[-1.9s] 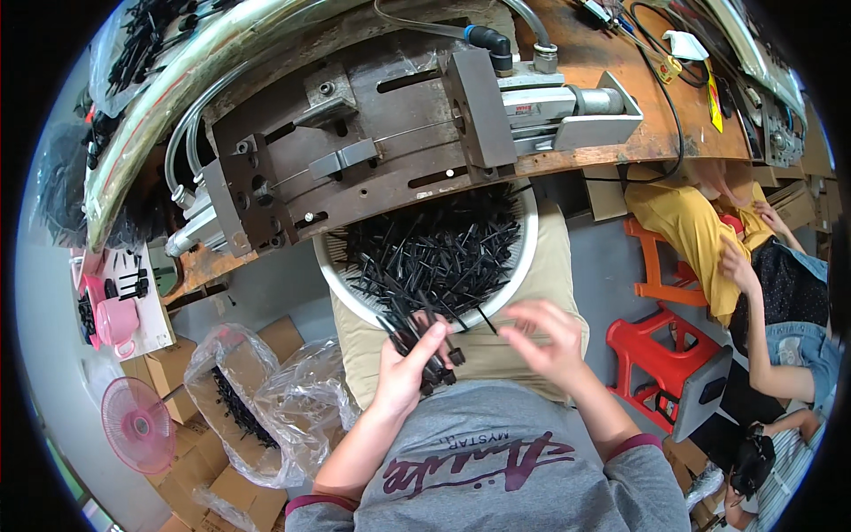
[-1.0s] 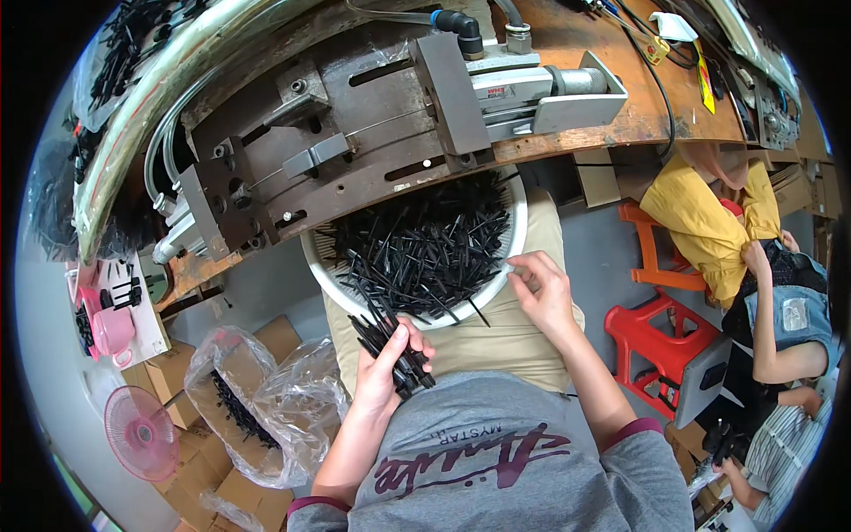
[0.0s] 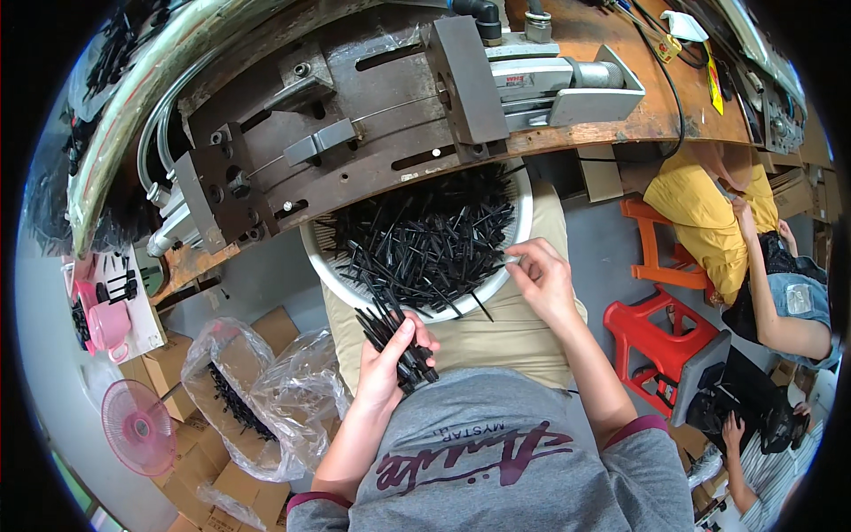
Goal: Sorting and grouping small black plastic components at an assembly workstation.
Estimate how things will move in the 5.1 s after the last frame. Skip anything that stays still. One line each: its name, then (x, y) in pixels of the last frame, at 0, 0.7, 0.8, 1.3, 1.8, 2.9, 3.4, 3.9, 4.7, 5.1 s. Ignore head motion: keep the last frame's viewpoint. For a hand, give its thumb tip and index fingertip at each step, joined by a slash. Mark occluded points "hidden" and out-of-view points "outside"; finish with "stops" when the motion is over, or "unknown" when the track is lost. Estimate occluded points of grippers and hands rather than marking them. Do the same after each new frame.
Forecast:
bundle of black plastic wands: (399, 347) (397, 347) (395, 347) (395, 349) (392, 349) (403, 347) (428, 367) (411, 362) (390, 354) (415, 358)
black plastic wand with cap: (481, 306) (481, 306) (481, 306) (481, 304) (482, 299) (490, 307) (468, 341) hidden hidden hidden
black plastic wand with cap: hidden hidden hidden hidden hidden hidden hidden hidden (475, 236) (439, 336)
left hand: (405, 320)/(415, 321) (404, 320)/(414, 323) (402, 320)/(412, 323) (403, 321)/(411, 322) (400, 322)/(409, 326) (417, 326)/(427, 318) (456, 358)/(466, 343) (431, 351)/(438, 341) (405, 330)/(413, 331) (433, 343)/(449, 335)
right hand: (513, 267)/(510, 255) (491, 271)/(497, 253) (491, 278)/(498, 260) (495, 324)/(497, 311) (501, 317)/(501, 310) (510, 295)/(515, 290) (488, 298)/(484, 297) (443, 261)/(452, 237) (478, 233)/(478, 221) (443, 297)/(439, 294)

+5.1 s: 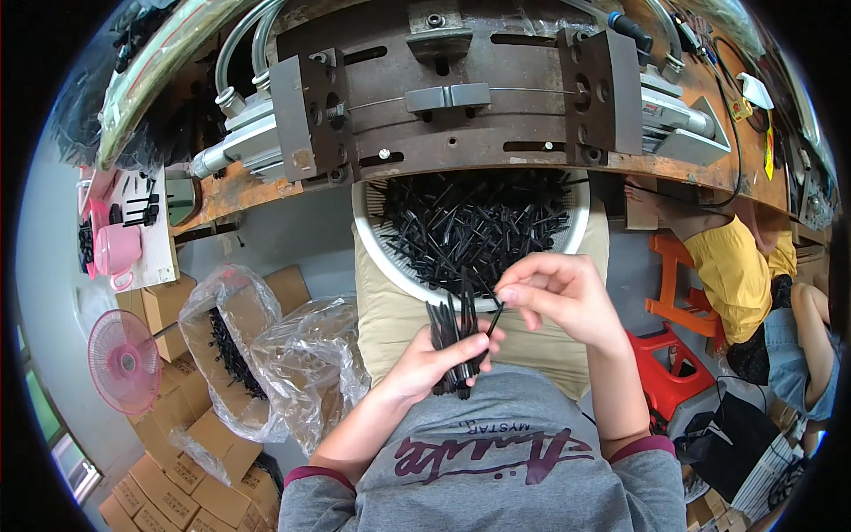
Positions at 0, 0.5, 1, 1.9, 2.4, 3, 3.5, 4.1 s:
bundle of black plastic wands: (455, 343) (434, 340) (416, 329) (450, 346) (432, 337) (428, 336) (428, 336) (441, 335)
black plastic wand with cap: hidden hidden (492, 276) (487, 316) hidden hidden hidden hidden
left hand: (479, 331)/(491, 327) (455, 320)/(462, 320) (439, 310)/(446, 303) (480, 336)/(486, 332) (453, 324)/(460, 321) (444, 313)/(451, 316) (445, 314)/(452, 316) (463, 312)/(480, 298)
right hand: (506, 287)/(500, 283) (486, 203)/(476, 192) (485, 284)/(498, 284) (505, 304)/(506, 300) (594, 241)/(592, 241) (536, 266)/(540, 251) (560, 248)/(563, 238) (580, 268)/(566, 260)

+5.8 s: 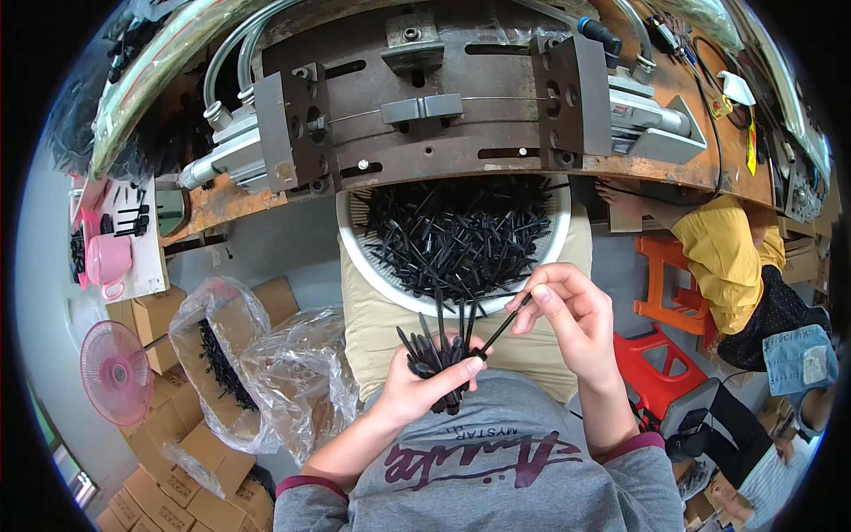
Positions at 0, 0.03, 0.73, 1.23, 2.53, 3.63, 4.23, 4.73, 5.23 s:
bundle of black plastic wands: (441, 362) (442, 362) (445, 362) (434, 313) hidden hidden hidden hidden hidden
black plastic wand with cap: (503, 327) (503, 327) (504, 330) (526, 294) (422, 106) (429, 92) hidden hidden hidden
black plastic wand with cap: hidden hidden hidden hidden outside outside (430, 102) (428, 99) hidden
left hand: (478, 364)/(481, 346) (478, 363)/(481, 347) (481, 358)/(486, 345) (446, 281)/(456, 284) (442, 224)/(438, 191) (445, 203)/(443, 175) (474, 338)/(464, 303) (467, 345)/(454, 335) (284, 69)/(285, 3)
right hand: (539, 289)/(525, 282) (539, 289)/(525, 282) (536, 297)/(521, 290) (570, 270)/(560, 263) (536, 286)/(526, 270) outside (453, 213)/(444, 181) (445, 199)/(442, 178) (450, 281)/(448, 260)

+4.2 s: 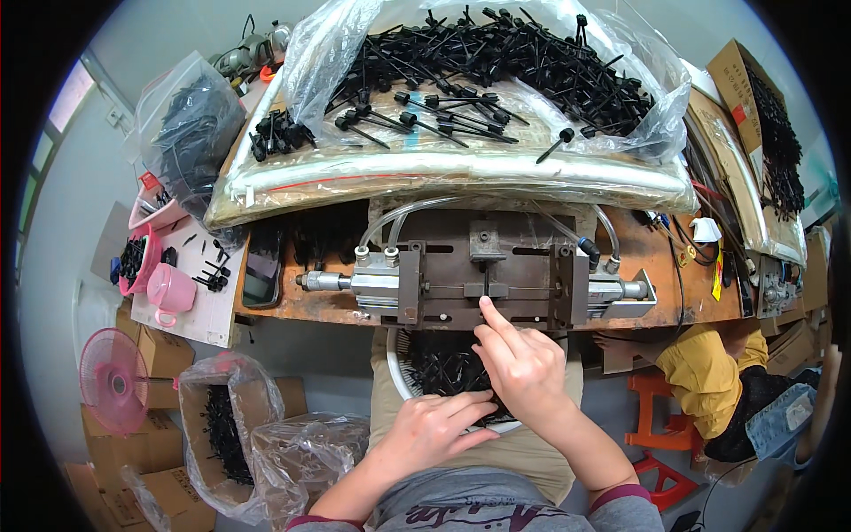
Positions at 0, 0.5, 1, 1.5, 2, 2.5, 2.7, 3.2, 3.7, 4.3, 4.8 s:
left hand: (493, 434)/(490, 410) (491, 433)/(485, 425) (441, 263)/(462, 240) (434, 118)/(483, 76) (433, 111)/(459, 88) (444, 119)/(469, 90) (439, 120)/(468, 85) (440, 123)/(479, 53) (452, 120)/(475, 33) (468, 126)/(478, 33) (464, 134)/(479, 46)
right hand: (491, 352)/(489, 333) (486, 343)/(489, 331) (480, 397)/(482, 382) (496, 416)/(499, 395) (678, 366)/(697, 359) (659, 371)/(681, 360) (636, 377)/(661, 362) (664, 387)/(702, 371) (707, 409)/(751, 405) unknown

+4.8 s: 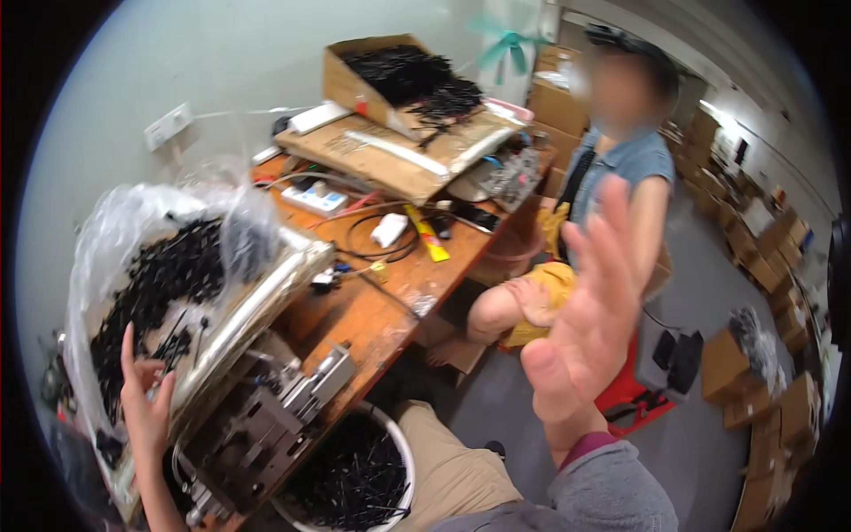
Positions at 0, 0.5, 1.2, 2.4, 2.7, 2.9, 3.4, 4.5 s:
black plastic wand with cap: hidden hidden (168, 334) (278, 457) (295, 470) (297, 475) (296, 486) (298, 475)
left hand: (166, 378)/(129, 323) (165, 378)/(156, 333) (167, 348)/(167, 332) (254, 468)/(256, 449) (272, 480)/(275, 463) (275, 486)/(277, 469) (256, 480)/(258, 464) (245, 509)/(220, 471)
right hand: (580, 333)/(656, 217) (356, 475)/(346, 471) (343, 496)/(333, 494) (321, 481)/(294, 429) (328, 482)/(298, 457) (329, 483)/(302, 464) (333, 504)/(314, 483) (325, 505)/(309, 482)

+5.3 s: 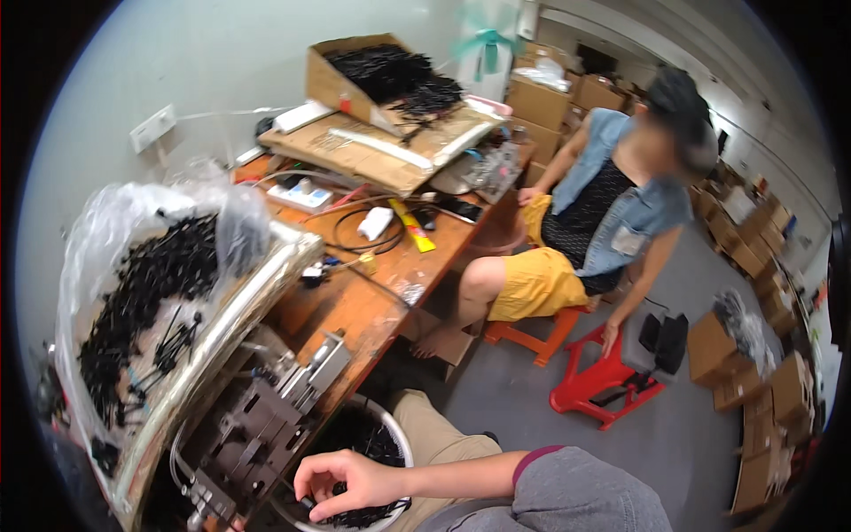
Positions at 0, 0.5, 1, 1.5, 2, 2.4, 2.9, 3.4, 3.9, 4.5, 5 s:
black plastic wand with cap: (300, 496) (249, 444) (248, 437) (250, 439) (265, 452) hidden hidden hidden hidden hidden hidden
black plastic wand with cap: (233, 496) (237, 500) (254, 491) (263, 482) (240, 463) (251, 441) (251, 439) (251, 437) (252, 436) (251, 435) hidden
small bunch of black plastic wands: (173, 346) (173, 346) (173, 346) (173, 346) (173, 346) (173, 346) (173, 346) (173, 346) (173, 346) (176, 338) (158, 301)
left hand: outside/(236, 526) outside/(262, 522) (305, 522)/(276, 510) (309, 516)/(284, 501) (290, 502)/(266, 487) (294, 479)/(280, 468) (297, 476)/(282, 466) (296, 474)/(284, 464) (296, 473)/(284, 462) (297, 473)/(285, 464) (348, 508)/(327, 499)
right hand: (317, 518)/(304, 499) (295, 483)/(283, 471) (295, 471)/(279, 463) (296, 469)/(282, 464) (315, 488)/(300, 479) (325, 514)/(303, 497) outside outside (273, 445)/(249, 448) (189, 329)/(184, 322) (166, 317)/(175, 307)

